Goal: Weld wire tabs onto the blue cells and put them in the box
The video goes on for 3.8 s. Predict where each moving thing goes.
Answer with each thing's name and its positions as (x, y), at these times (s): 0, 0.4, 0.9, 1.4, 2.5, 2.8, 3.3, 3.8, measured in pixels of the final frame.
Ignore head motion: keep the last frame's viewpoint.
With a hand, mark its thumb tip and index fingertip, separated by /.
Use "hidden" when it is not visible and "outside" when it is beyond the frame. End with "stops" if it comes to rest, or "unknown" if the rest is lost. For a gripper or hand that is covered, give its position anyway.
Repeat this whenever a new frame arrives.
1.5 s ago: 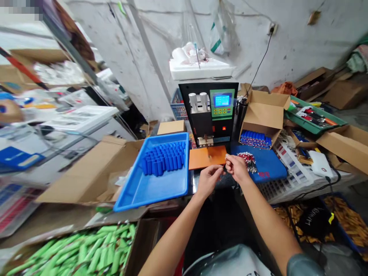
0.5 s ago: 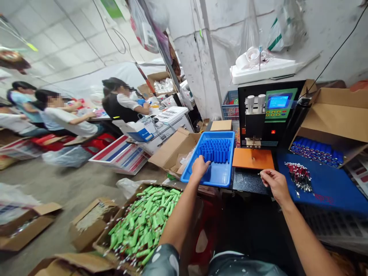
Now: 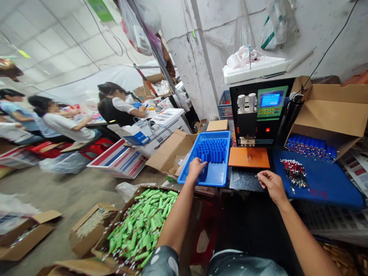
blue cylindrical battery cell: hidden (224, 155) (245, 154) (246, 154) (246, 153) (246, 153) (248, 153) (250, 154)
red and black wire lead with tabs: (258, 176) (264, 178) (267, 167) (254, 152) (251, 150) (251, 150) (249, 157) (251, 159)
left hand: (205, 162)/(202, 163) (230, 155)/(228, 154) (250, 156)/(249, 155) (250, 156)/(251, 153) (249, 155)/(250, 152) (249, 155)/(250, 152) (246, 157)/(247, 158) (247, 162)/(248, 164)
right hand: (258, 174)/(258, 176) (265, 175)/(265, 178) (266, 164)/(266, 167) (254, 148)/(254, 151) (250, 147)/(249, 151) (250, 148)/(249, 150) (250, 147)/(251, 151) (253, 153)/(254, 156)

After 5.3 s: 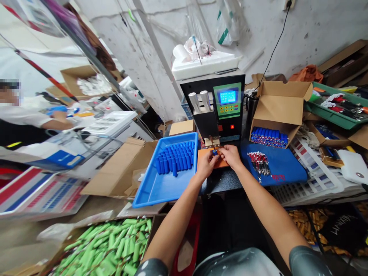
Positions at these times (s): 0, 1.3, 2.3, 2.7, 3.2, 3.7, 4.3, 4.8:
blue cylindrical battery cell: (214, 153) (213, 153) (264, 144) (284, 138) (282, 137) stops
red and black wire lead with tabs: (220, 152) (218, 151) (264, 153) (282, 144) (281, 144) hidden hidden hidden
left hand: (218, 156)/(219, 155) (218, 156)/(218, 155) (246, 159)/(241, 153) (233, 165)/(232, 162) (232, 167)/(232, 164) stops
right hand: (218, 148)/(221, 153) (216, 148)/(217, 153) (263, 150)/(263, 148) (284, 135)/(282, 139) (285, 139)/(283, 138) (282, 140)/(282, 135) (285, 142)/(282, 134) (282, 143)/(283, 135)

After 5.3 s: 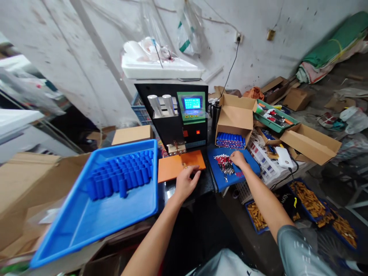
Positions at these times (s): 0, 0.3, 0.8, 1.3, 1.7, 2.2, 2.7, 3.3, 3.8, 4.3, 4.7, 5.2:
blue cylindrical battery cell: (122, 189) (122, 189) (122, 189) (122, 189) (122, 189) (122, 189) (122, 189) (122, 189) (121, 187) (166, 168) (177, 162) (177, 161)
red and black wire lead with tabs: hidden (230, 158) (230, 155) (194, 169) (187, 176) (181, 180) (170, 187) (175, 184) (188, 182) (195, 172) (192, 160) (184, 156)
left hand: (200, 172)/(199, 168) (199, 172)/(199, 169) (200, 171)/(200, 167) (188, 177)/(188, 174) (184, 184)/(187, 180) (178, 185)/(180, 182) (167, 184)/(169, 185) (158, 183)/(158, 181) (123, 192)/(117, 193) (175, 168)/(173, 166) (183, 162)/(182, 160) (182, 162)/(181, 157)
right hand: (232, 159)/(230, 161) (231, 156)/(232, 160) (229, 146)/(231, 150) (193, 165)/(196, 167) (185, 170)/(188, 173) (181, 172)/(185, 176) (170, 182)/(172, 181) (179, 180)/(181, 182) (189, 180)/(190, 181) (196, 170)/(197, 172) (193, 156)/(194, 158) (184, 154)/(185, 156)

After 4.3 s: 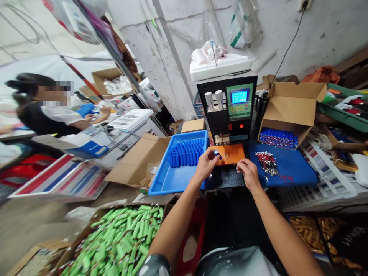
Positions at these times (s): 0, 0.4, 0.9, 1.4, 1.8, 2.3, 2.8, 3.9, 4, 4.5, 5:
blue cylindrical battery cell: (213, 155) (222, 152) (222, 151) (222, 151) (223, 151) (223, 150) (223, 151) (226, 151) (226, 151) (226, 152) (226, 156)
red and black wire lead with tabs: (236, 164) (235, 152) (228, 147) (228, 147) (227, 147) (227, 147) (227, 147) (227, 157) (227, 157) (226, 156) (232, 154)
left hand: (220, 156)/(218, 154) (227, 153)/(226, 151) (226, 153)/(226, 148) (226, 153)/(226, 148) (226, 153)/(225, 149) (226, 153)/(226, 148) (226, 153)/(226, 148) (224, 160)/(225, 160) (224, 161)/(225, 161) (222, 159)/(225, 158) (226, 160)/(229, 150)
right hand: (238, 163)/(238, 165) (236, 149)/(237, 151) (228, 145)/(228, 147) (227, 145)/(226, 147) (227, 146)/(227, 148) (227, 146)/(227, 147) (227, 146)/(227, 147) (226, 150)/(229, 155) (226, 150)/(230, 155) (226, 154)/(228, 157) (231, 149)/(233, 154)

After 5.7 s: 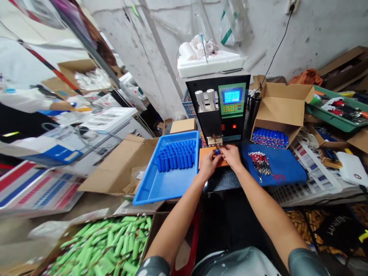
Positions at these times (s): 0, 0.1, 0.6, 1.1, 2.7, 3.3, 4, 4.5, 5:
blue cylindrical battery cell: (217, 153) (217, 153) (217, 152) (217, 152) (288, 138) (285, 139) (284, 139) hidden hidden
red and black wire lead with tabs: (221, 150) (221, 150) (221, 150) (220, 149) (289, 145) (284, 146) hidden hidden hidden
left hand: (220, 155)/(220, 155) (220, 155)/(220, 155) (220, 155)/(220, 155) (219, 155)/(219, 154) (244, 169)/(243, 166) (238, 172)/(237, 171) stops
right hand: (219, 147)/(220, 152) (219, 147)/(219, 151) (218, 146)/(219, 150) (218, 146)/(219, 151) (290, 141)/(289, 141) (286, 144)/(287, 140) (287, 144)/(286, 139) (275, 156)/(273, 155) unknown

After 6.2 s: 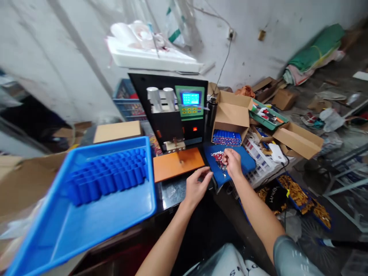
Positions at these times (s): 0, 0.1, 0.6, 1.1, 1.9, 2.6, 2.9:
red and black wire lead with tabs: (224, 156) (215, 160) (200, 170) (180, 179) (193, 183) (200, 182) (201, 182)
left hand: (210, 174)/(209, 169) (212, 172)/(210, 167) (197, 175)/(199, 174) (179, 181)/(181, 185) (82, 200)/(70, 200) (77, 205)/(73, 207) (87, 206)/(77, 210)
right hand: (225, 150)/(226, 154) (217, 152)/(218, 158) (201, 161)/(202, 165) (181, 179)/(184, 181) (192, 181)/(194, 182) (199, 182)/(200, 183) (201, 181)/(202, 184)

